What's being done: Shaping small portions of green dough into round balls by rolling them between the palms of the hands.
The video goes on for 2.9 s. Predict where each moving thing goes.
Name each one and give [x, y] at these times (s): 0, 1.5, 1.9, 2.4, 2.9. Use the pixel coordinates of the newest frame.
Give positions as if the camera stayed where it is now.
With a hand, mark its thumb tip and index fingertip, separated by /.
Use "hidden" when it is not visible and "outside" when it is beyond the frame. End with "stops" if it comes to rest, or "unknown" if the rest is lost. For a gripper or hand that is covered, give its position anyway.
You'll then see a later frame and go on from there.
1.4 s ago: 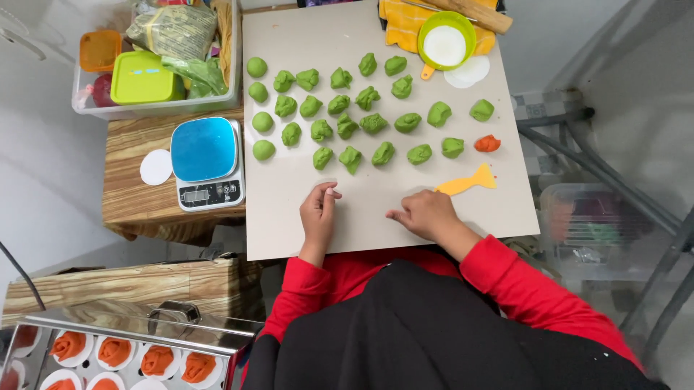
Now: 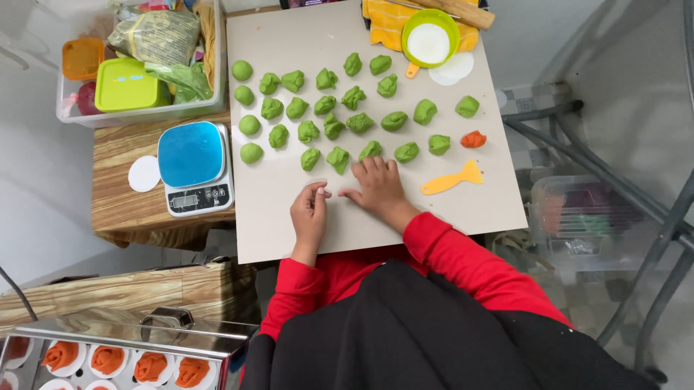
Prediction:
right hand: [338, 195]/[360, 173] [336, 191]/[360, 184] [348, 207]/[368, 203] [339, 205]/[361, 200] [351, 208]/[363, 200]

